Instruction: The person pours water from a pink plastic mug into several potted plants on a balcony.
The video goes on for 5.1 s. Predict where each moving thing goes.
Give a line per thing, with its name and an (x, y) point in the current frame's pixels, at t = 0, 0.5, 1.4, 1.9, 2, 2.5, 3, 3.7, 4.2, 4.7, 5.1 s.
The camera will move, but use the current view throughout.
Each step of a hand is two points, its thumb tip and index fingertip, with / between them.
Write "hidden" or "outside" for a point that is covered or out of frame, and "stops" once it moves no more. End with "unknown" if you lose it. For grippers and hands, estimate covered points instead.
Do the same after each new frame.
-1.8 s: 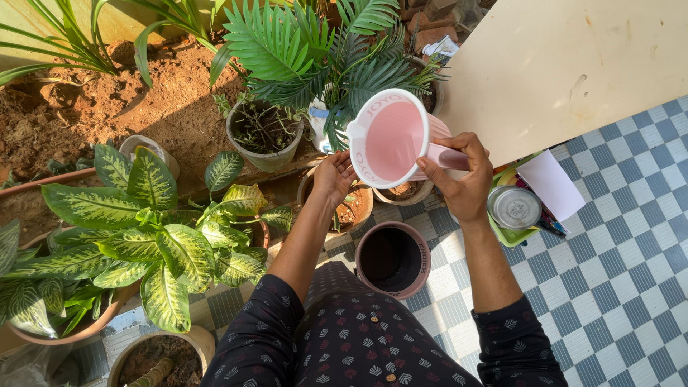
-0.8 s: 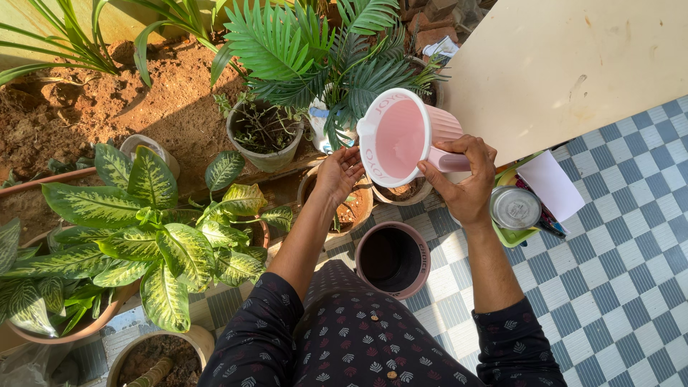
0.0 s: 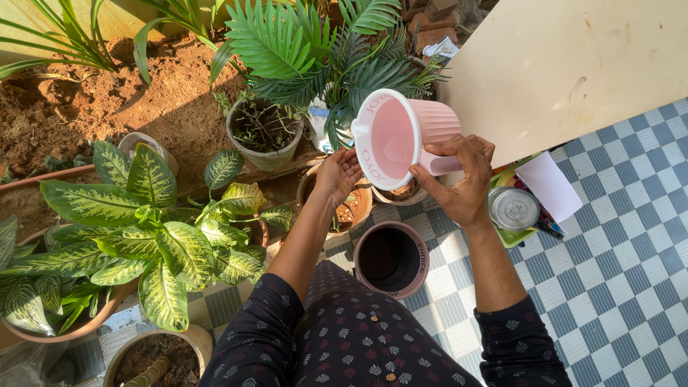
right hand: (410, 171)/(429, 154) (411, 172)/(428, 155) (428, 160)/(446, 149) (442, 155)/(461, 144) (438, 157)/(456, 147) (421, 166)/(442, 153) (410, 171)/(428, 155) (406, 173)/(422, 157) (407, 171)/(424, 156) (420, 164)/(438, 150) (411, 168)/(431, 154)

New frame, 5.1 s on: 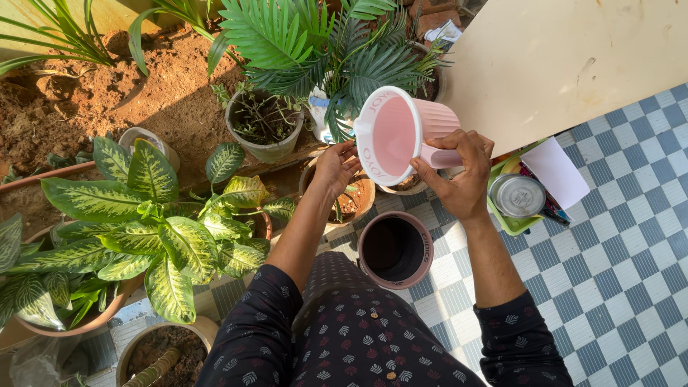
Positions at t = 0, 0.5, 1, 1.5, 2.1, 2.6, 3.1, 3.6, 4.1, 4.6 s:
right hand: (412, 163)/(432, 148) (408, 161)/(426, 144) (408, 163)/(424, 146) (412, 158)/(431, 142) (410, 156)/(428, 140) (403, 164)/(421, 145) (399, 165)/(416, 148) (392, 166)/(409, 150) (395, 161)/(416, 147) (401, 161)/(421, 147)

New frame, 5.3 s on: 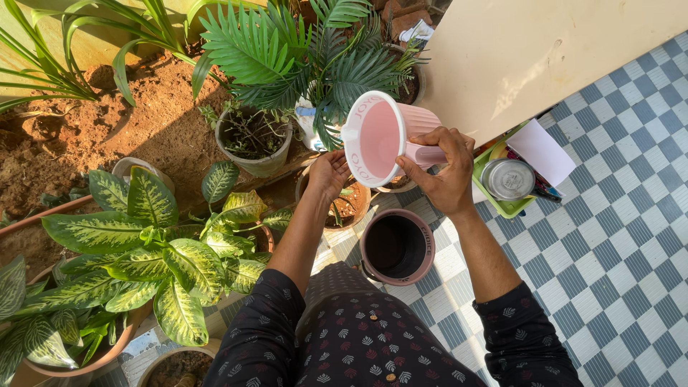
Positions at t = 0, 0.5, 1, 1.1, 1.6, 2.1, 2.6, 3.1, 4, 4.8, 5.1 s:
right hand: (398, 163)/(415, 147) (392, 165)/(407, 147) (390, 166)/(404, 149) (391, 165)/(406, 147) (399, 160)/(416, 145) (394, 164)/(410, 148) (391, 166)/(406, 149) (420, 150)/(435, 141) (411, 159)/(429, 151) (393, 170)/(409, 156) (392, 169)/(406, 155)

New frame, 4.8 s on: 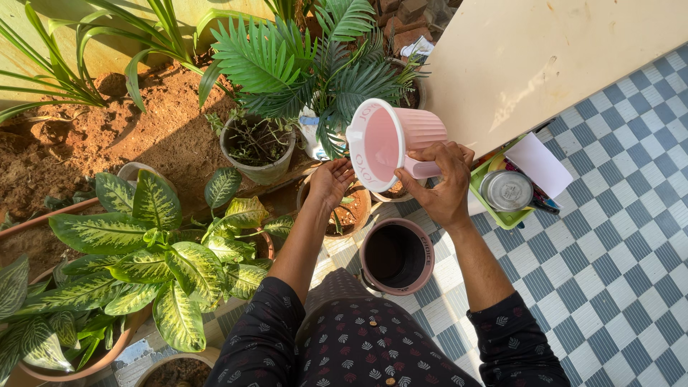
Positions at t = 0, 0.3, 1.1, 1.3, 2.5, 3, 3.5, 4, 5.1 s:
right hand: (396, 174)/(412, 160) (395, 173)/(409, 160) (393, 173)/(408, 159) (406, 163)/(423, 153) (394, 174)/(410, 160) (412, 159)/(428, 152) (409, 163)/(428, 154) (391, 174)/(407, 160) (413, 156)/(431, 149)

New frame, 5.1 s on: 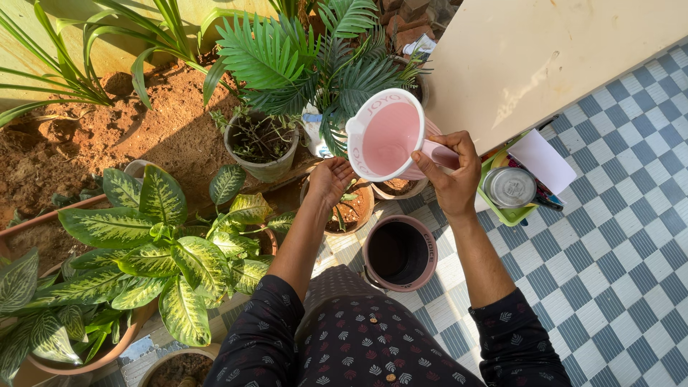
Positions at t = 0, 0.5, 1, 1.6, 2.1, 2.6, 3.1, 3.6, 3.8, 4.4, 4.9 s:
right hand: (416, 153)/(434, 146) (410, 158)/(430, 150) (396, 168)/(412, 156) (391, 169)/(406, 155) (392, 169)/(406, 155) (414, 156)/(432, 149) (413, 158)/(432, 150) (397, 167)/(414, 155) (394, 168)/(409, 154) (392, 167)/(408, 154) (401, 156)/(419, 142)

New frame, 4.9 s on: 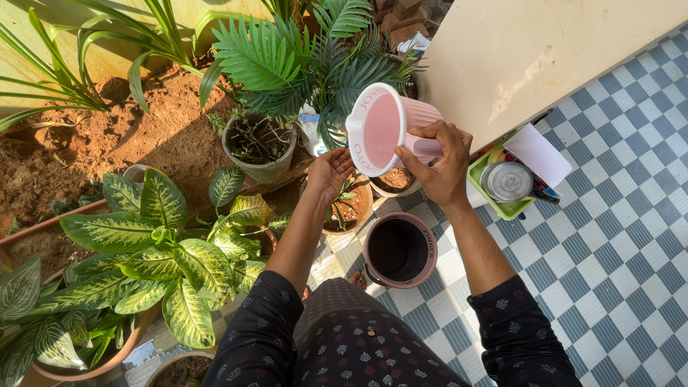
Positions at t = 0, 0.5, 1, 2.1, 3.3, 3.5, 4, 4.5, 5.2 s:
left hand: (332, 151)/(345, 149) (336, 146)/(349, 142) (336, 147)/(351, 143) (331, 142)/(341, 138) (333, 146)/(345, 144) (332, 146)/(346, 143) (336, 140)/(348, 135) (336, 147)/(349, 142) (336, 146)/(349, 143)
right hand: (397, 153)/(414, 139) (390, 151)/(406, 137) (388, 150)/(403, 135) (402, 146)/(421, 136) (392, 145)/(410, 130) (391, 146)/(409, 132) (419, 136)/(435, 129) (403, 148)/(422, 137) (393, 151)/(410, 137)

